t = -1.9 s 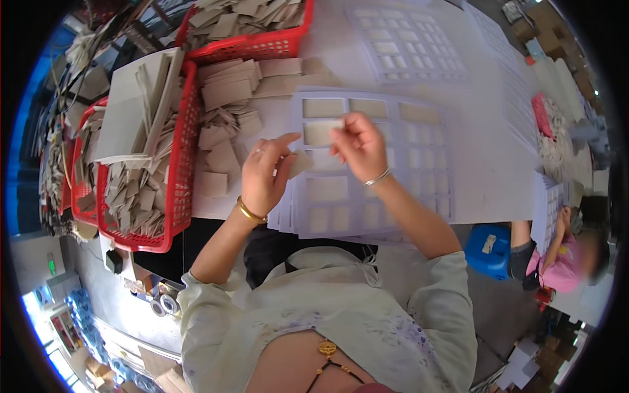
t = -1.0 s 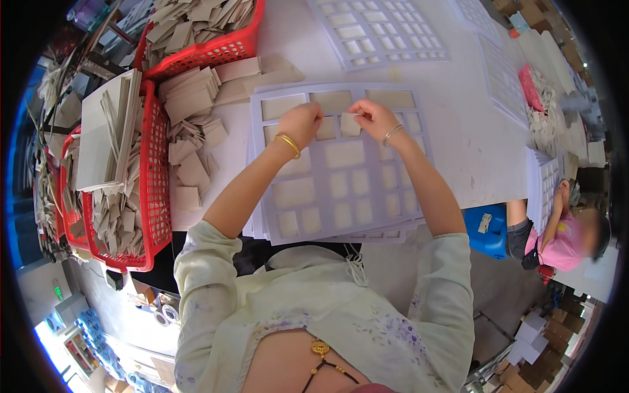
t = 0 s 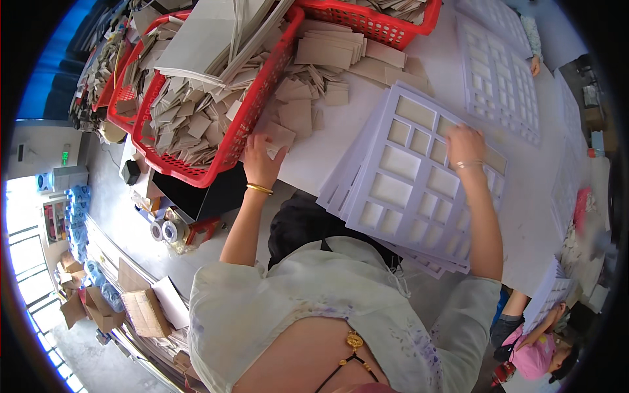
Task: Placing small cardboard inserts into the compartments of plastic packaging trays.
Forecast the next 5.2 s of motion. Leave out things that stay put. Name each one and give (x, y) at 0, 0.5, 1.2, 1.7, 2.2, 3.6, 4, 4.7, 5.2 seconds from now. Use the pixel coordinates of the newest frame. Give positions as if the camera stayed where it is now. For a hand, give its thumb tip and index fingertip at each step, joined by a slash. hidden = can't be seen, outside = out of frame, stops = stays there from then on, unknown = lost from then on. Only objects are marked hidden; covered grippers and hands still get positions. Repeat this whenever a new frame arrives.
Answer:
rectangular cardboard insert: hidden (304, 138) (330, 133) (405, 168) (397, 163) stops
rectangular cardboard insert: (279, 138) (285, 139) (281, 143) (371, 174) (379, 185) (391, 190) stops
small cardboard insert: hidden hidden hidden hidden hidden hidden hidden (380, 176) (373, 215)
small cardboard insert: hidden hidden hidden hidden hidden hidden hidden (404, 180) (394, 223)
left hand: (284, 148)/(270, 137) (293, 150)/(277, 136) (273, 161)/(268, 155) (354, 178)/(352, 170) (361, 181)/(367, 172) (332, 101)/(331, 87) (338, 106)/(336, 98) (371, 172)/(374, 168) (370, 206)/(374, 202)
right hand: (449, 139)/(451, 137) (309, 145)/(311, 140) (349, 132)/(353, 128) (422, 173)/(423, 163) (412, 170)/(417, 160) (404, 173)/(405, 173) (405, 171)/(405, 170) (409, 178)/(408, 176) (397, 219)/(396, 211)

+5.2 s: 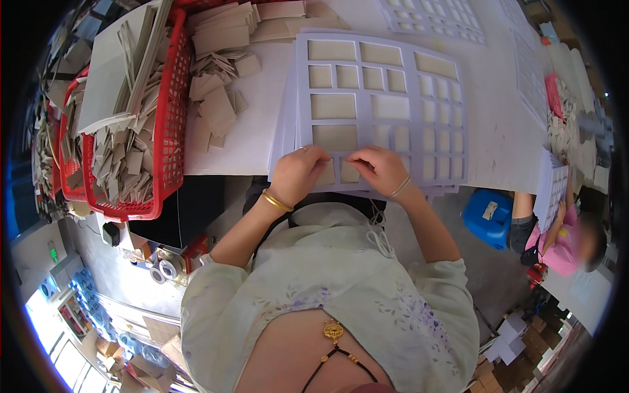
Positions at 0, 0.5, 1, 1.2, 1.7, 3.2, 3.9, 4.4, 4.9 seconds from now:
lavender compartment tray: (387, 110) (387, 110) (387, 110) (386, 113) (391, 114) (515, 144) stops
long cardboard strip: hidden hidden hidden hidden hidden (313, 27) (332, 19) (440, 71) (438, 68)
left hand: (323, 163)/(324, 157) (319, 173)/(325, 167) (301, 177)/(304, 151) (302, 193)/(296, 148) (299, 193)/(291, 150) (296, 164)/(301, 151) (296, 164)/(301, 157) (293, 160)/(296, 155) (292, 167)/(296, 155)
right hand: (356, 164)/(352, 157) (354, 168)/(350, 164) (416, 153)/(422, 135) (468, 173)/(479, 167) (482, 183)/(483, 178) (374, 35)/(374, 27) (360, 25)/(358, 20) (455, 72)/(453, 68) (448, 67)/(446, 62)

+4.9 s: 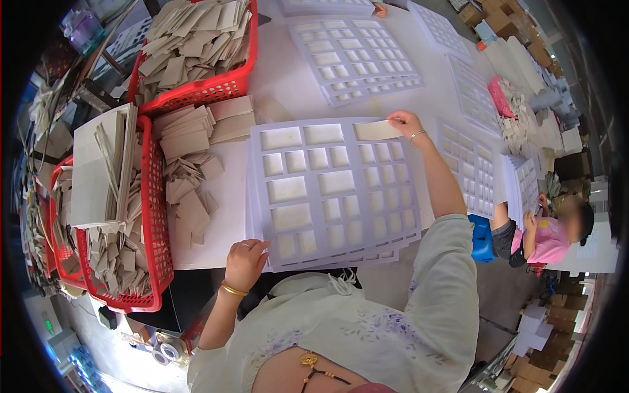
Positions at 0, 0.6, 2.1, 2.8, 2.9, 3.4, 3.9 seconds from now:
left hand: (265, 254)/(266, 244) (264, 251)/(266, 241) (255, 233)/(260, 210) (267, 262)/(263, 227) (266, 263)/(263, 228) (263, 260)/(261, 227) (212, 128)/(209, 128)
right hand: (389, 122)/(387, 117) (389, 140)/(386, 136) (391, 135)/(393, 126) (392, 141)/(386, 120) (392, 134)/(388, 115) (398, 136)/(391, 134) (408, 140)/(398, 132)

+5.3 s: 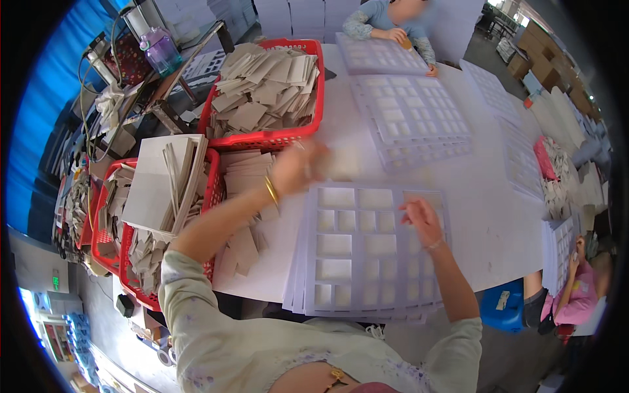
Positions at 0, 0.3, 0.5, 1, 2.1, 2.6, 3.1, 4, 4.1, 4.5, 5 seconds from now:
wide rectangular cardboard insert: (337, 164) (358, 244) (354, 260) (325, 218) (337, 196) stops
wide rectangular cardboard insert: hidden (365, 244) (361, 259) (397, 202) (376, 197) stops
left hand: (317, 174)/(324, 151) (343, 254)/(350, 228) (337, 269)/(343, 245) (312, 233)/(313, 213) (326, 214)/(326, 202) (289, 256)/(289, 246) (249, 282)/(248, 276) (181, 267)/(171, 260) (181, 266)/(171, 258) (178, 259)/(173, 256) (170, 254)/(166, 252)
right hand: (412, 211)/(408, 206) (374, 223)/(371, 226) (376, 240)/(378, 246) (417, 204)/(415, 204) (390, 186)/(387, 185) (381, 196)/(371, 190) (379, 196)/(369, 189) (207, 248)/(203, 243) (200, 254)/(195, 246) (197, 251)/(195, 246) (198, 248)/(198, 242)

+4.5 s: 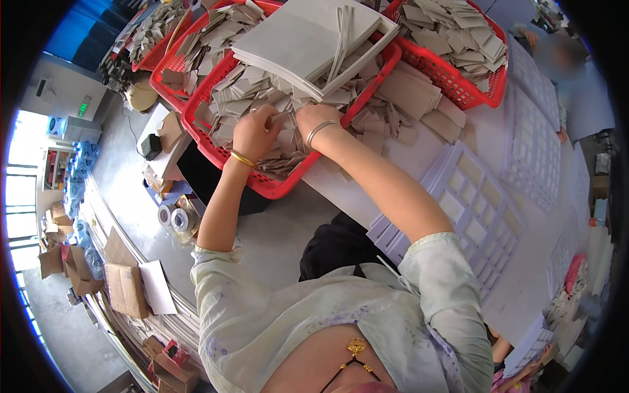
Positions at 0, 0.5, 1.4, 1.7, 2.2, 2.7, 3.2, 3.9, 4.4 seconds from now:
small square cardboard insert: hidden (270, 115) (304, 116) (444, 182) (448, 179) (452, 180) (458, 183) stops
small square cardboard insert: hidden hidden (478, 174) (486, 204) (468, 195) stops
left hand: (282, 123)/(276, 117) (277, 113)/(272, 109) (284, 114)/(283, 102) (432, 171)/(438, 166) (447, 168)/(448, 165) (434, 184)/(438, 183) (297, 119)/(298, 109) (274, 116)/(271, 110) (271, 133)/(276, 119)
right hand: (308, 127)/(306, 121) (312, 125)/(312, 118) (472, 175)/(476, 167) (484, 200)/(487, 199) (466, 190)/(465, 187) (460, 192)/(462, 190) (463, 200)/(461, 197) stops

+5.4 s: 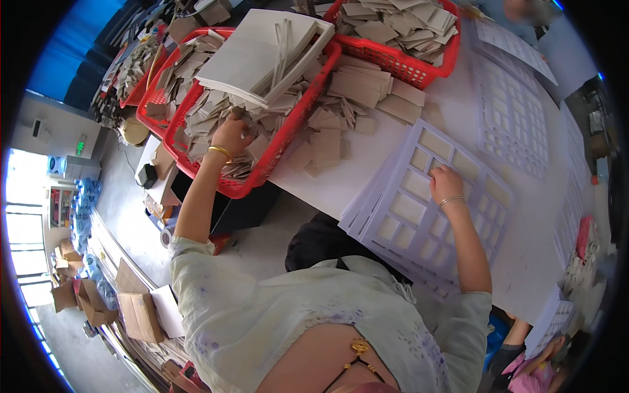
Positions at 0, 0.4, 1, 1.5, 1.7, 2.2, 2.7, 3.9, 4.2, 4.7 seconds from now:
small square cardboard insert: (237, 114) (216, 131) (408, 163) (446, 178) (443, 179) (445, 179) (448, 179) stops
small square cardboard insert: hidden hidden (475, 181) (475, 188) (474, 187) (465, 189) (461, 188) (467, 189) stops
rectangular cardboard insert: hidden hidden hidden hidden hidden hidden hidden (310, 148) (326, 154) (398, 206)
rectangular cardboard insert: (325, 147) (325, 147) (325, 147) (325, 147) (325, 147) (325, 147) (325, 147) (331, 148) (374, 145) (446, 194)
left hand: (250, 136)/(245, 131) (228, 127)/(228, 122) (410, 173)/(411, 151) (444, 169)/(442, 165) (443, 171)/(444, 169) (446, 171)/(447, 170) (438, 182)/(443, 182) (320, 155)/(320, 131) (316, 145)/(315, 139) (383, 202)/(391, 188)
right hand: (432, 180)/(432, 176) (430, 175)/(431, 170) (470, 182)/(472, 176) (475, 185)/(480, 180) (476, 183)/(477, 178) (468, 185)/(467, 182) (465, 188)/(467, 184) (338, 154)/(336, 132) (386, 150)/(388, 141) (451, 206)/(458, 192)

